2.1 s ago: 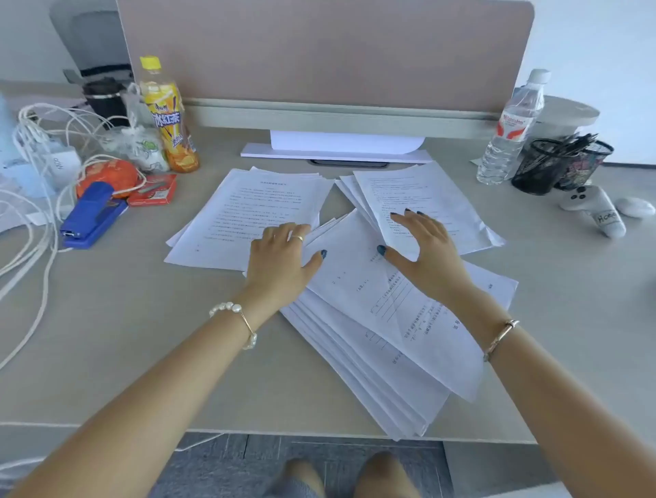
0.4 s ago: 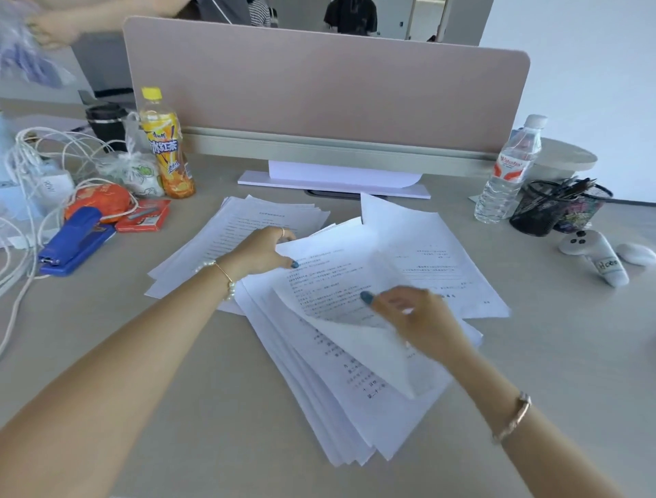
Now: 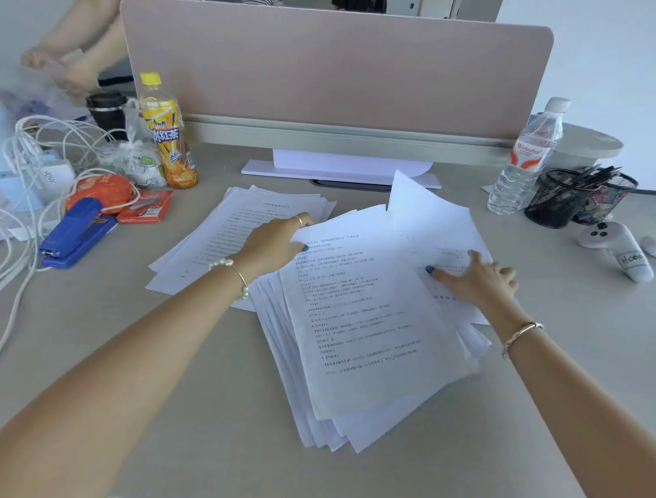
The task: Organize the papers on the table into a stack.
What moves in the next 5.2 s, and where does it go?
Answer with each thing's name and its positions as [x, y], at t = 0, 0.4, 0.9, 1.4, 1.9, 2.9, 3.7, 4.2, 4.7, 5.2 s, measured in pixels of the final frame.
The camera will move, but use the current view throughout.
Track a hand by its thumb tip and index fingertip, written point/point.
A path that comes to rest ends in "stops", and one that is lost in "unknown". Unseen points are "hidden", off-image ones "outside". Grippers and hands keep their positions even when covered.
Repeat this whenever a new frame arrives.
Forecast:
stack of printed white papers: [364, 313] [368, 326] [354, 304] [341, 231] [276, 246] [366, 188] [456, 209] [462, 202] [459, 207] [448, 193]
left hand: [304, 241]/[310, 228] [312, 247]/[309, 224] [317, 222]/[308, 183] [293, 234]/[294, 224] [221, 225]/[195, 232] [312, 216]/[303, 193] [403, 212]/[383, 185] [419, 186]/[377, 126] [416, 173]/[366, 114] [400, 218]/[391, 200]
right hand: [431, 267]/[472, 251] [420, 264]/[415, 254] [390, 274]/[394, 269] [392, 220]/[392, 203] [316, 246]/[316, 226] [397, 219]/[402, 204] [500, 220]/[518, 195] [508, 212]/[542, 154] [515, 199]/[555, 152] [486, 229]/[500, 202]

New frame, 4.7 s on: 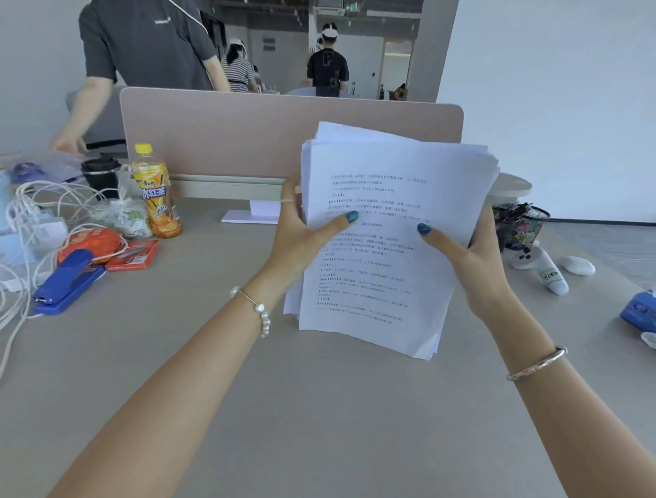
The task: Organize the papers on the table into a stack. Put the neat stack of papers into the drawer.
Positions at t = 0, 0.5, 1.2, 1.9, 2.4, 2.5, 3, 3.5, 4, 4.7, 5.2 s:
stack of printed white papers: [384, 238] [382, 229] [423, 234] outside outside outside outside outside outside outside outside
left hand: [353, 216]/[314, 175] [348, 250]/[341, 237] [382, 285]/[380, 274] outside/[650, 343] outside outside outside outside outside outside outside
right hand: [426, 231]/[449, 197] [414, 255]/[422, 234] [458, 296]/[454, 293] outside outside outside outside outside outside outside outside

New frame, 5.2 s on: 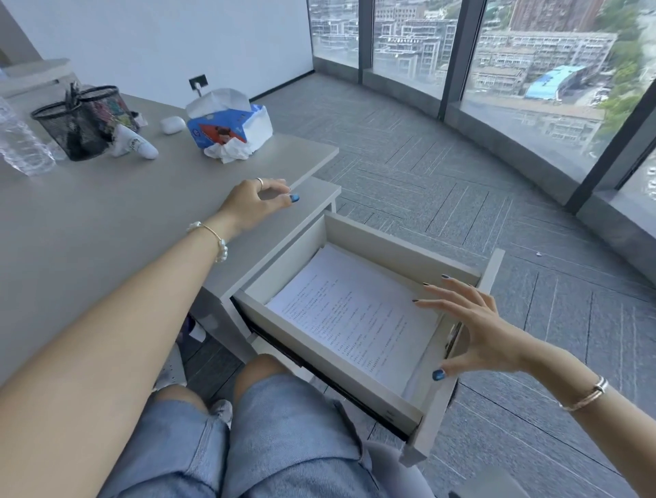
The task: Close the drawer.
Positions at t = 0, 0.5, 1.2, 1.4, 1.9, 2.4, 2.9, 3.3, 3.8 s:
grey desk drawer: [369, 323] [350, 307] [300, 278] [296, 275] [288, 263] [288, 257] stops
left hand: [294, 199]/[291, 193] [295, 193]/[291, 186] [290, 188]/[286, 184] [284, 185]/[283, 183] [263, 187]/[266, 176] [261, 176]/[264, 176] [266, 175]/[268, 178] [267, 177]/[268, 179] [269, 184]/[269, 185]
right hand: [435, 379]/[412, 307] [375, 338]/[365, 269] [288, 282]/[330, 220] [291, 286]/[337, 230] [274, 277]/[321, 232] [264, 272]/[308, 231] [267, 273]/[308, 231] [265, 272]/[307, 232] [268, 271]/[304, 228]

